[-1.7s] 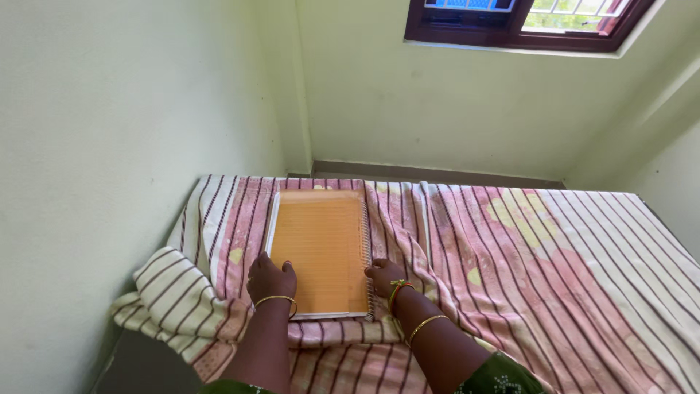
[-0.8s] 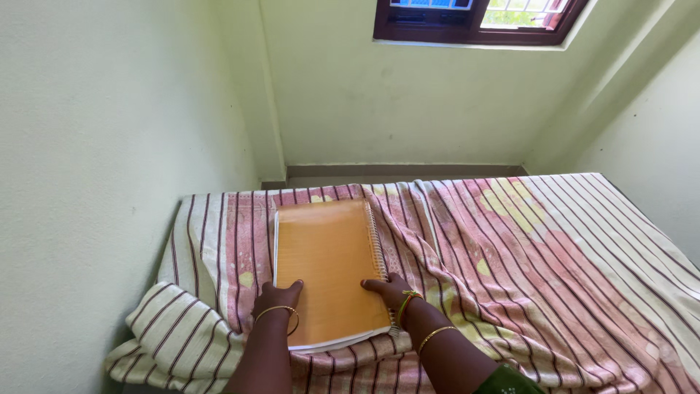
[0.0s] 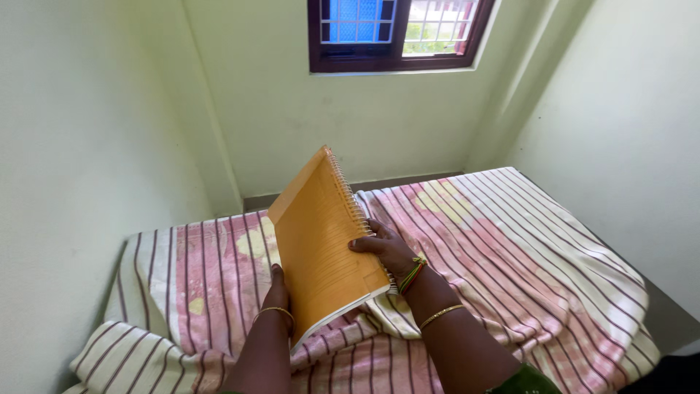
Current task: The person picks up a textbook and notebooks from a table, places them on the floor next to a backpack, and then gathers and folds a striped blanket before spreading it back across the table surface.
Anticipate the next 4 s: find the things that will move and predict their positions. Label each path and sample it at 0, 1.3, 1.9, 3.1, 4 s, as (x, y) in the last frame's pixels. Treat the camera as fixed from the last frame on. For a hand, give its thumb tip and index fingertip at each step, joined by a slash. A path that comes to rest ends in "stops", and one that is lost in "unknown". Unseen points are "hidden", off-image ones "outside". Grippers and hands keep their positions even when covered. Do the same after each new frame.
orange spiral notebook: (320, 247) outside outside outside outside
left hand: (276, 265)/(298, 275) outside outside outside outside
right hand: (353, 244)/(351, 225) outside outside outside outside

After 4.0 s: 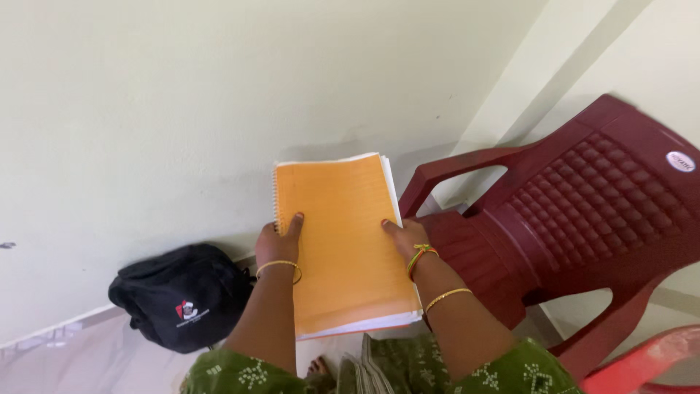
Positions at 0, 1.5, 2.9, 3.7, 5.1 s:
orange spiral notebook: (342, 245) (362, 253) (333, 245) (333, 245) hidden
left hand: (302, 215)/(283, 228) (336, 255)/(328, 252) (314, 207)/(310, 201) (244, 180)/(232, 169) outside
right hand: (383, 222)/(382, 230) (382, 242)/(383, 243) (360, 190)/(357, 192) (297, 142)/(291, 149) outside

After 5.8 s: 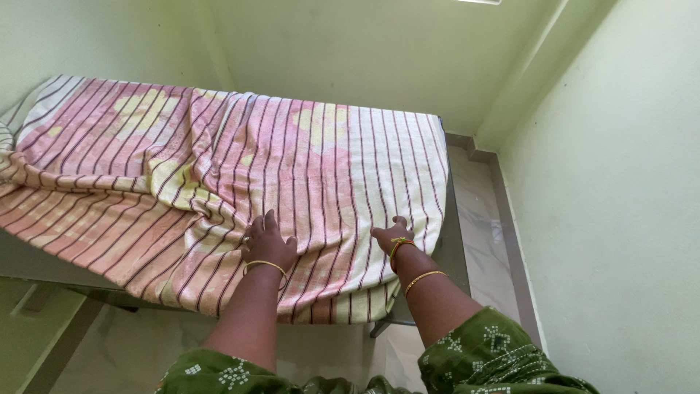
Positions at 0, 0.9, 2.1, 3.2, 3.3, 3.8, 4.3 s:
pink and white striped blanket: (235, 192) (190, 161) (153, 146) (155, 136) (153, 140) (186, 156) (180, 186)
left hand: (293, 241)/(268, 211) (151, 187)/(117, 168) (72, 150)/(39, 139) (143, 133)/(154, 146) (148, 132)/(160, 144) (213, 162)/(230, 178) (318, 262)/(335, 280)
right hand: (373, 230)/(398, 219) (230, 170)/(232, 167) (186, 137)/(234, 131) (137, 138)/(173, 162) (134, 142)/(168, 167) (231, 196)/(239, 197) (336, 314)/(340, 305)

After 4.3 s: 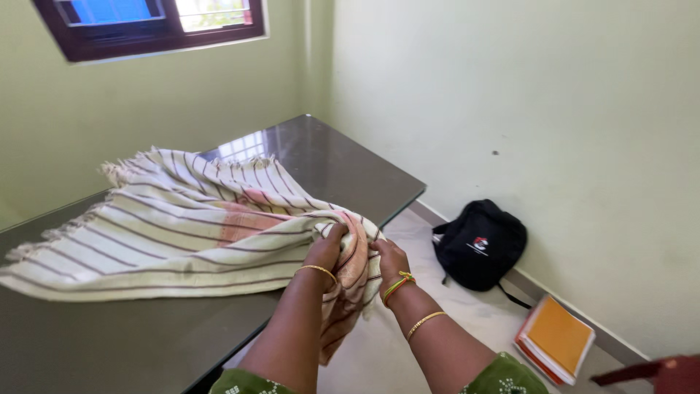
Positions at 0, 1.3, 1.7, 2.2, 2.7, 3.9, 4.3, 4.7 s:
pink and white striped blanket: (235, 232) (543, 387) (557, 381) (580, 374) (571, 386) (593, 378) (575, 337) (572, 367)
left hand: (342, 222)/(351, 232) (588, 258)/(570, 273) (637, 267)/(581, 257) (659, 279)/(600, 217) (630, 297)/(638, 295) (669, 227)/(686, 222) (565, 162)/(571, 164) (674, 315)/(672, 280)
right hand: (376, 243)/(369, 240) (582, 316)/(600, 298) (585, 327)/(617, 310) outside (696, 328)/outside (697, 371)/outside outside (682, 320)/(670, 302)

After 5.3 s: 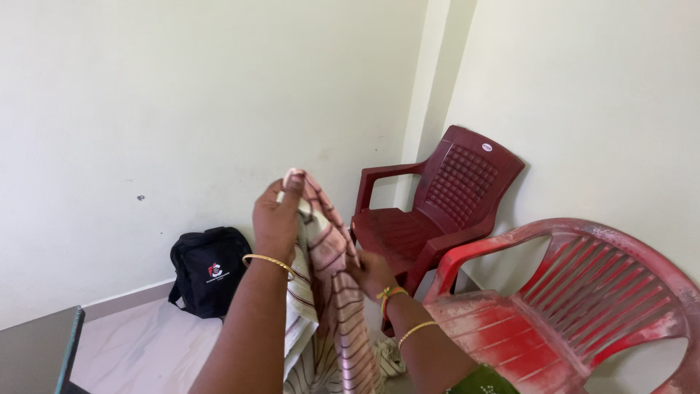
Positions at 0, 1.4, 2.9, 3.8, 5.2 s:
pink and white striped blanket: (330, 295) (303, 295) (313, 300) (276, 314) (174, 300)
left hand: (298, 176)/(306, 184) (232, 181)/(239, 175) (256, 197)/(253, 189) (279, 218)/(287, 201) (91, 260)/(79, 246)
right hand: (345, 265)/(349, 265) (346, 247)/(343, 243) (342, 251)/(341, 230) (256, 258)/(258, 237) (204, 263)/(185, 274)

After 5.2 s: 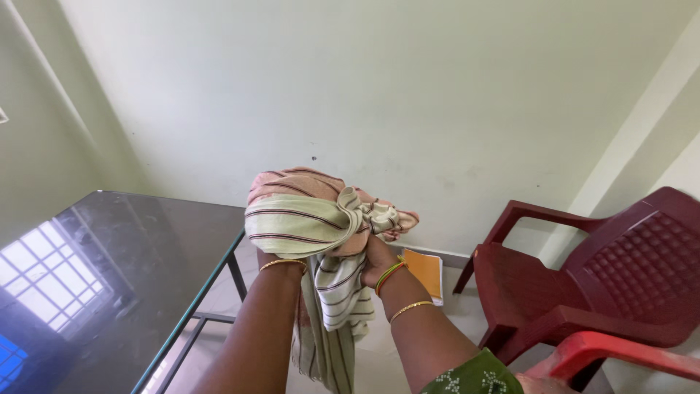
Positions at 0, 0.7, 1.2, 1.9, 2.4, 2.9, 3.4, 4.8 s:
pink and white striped blanket: (325, 241) (232, 216) (35, 130) outside outside outside outside outside
left hand: (292, 188)/(285, 177) (187, 188)/(191, 184) (103, 219)/(107, 231) outside outside outside outside outside
right hand: (352, 222)/(336, 225) (281, 186)/(259, 181) (84, 79)/(44, 69) outside outside outside outside outside

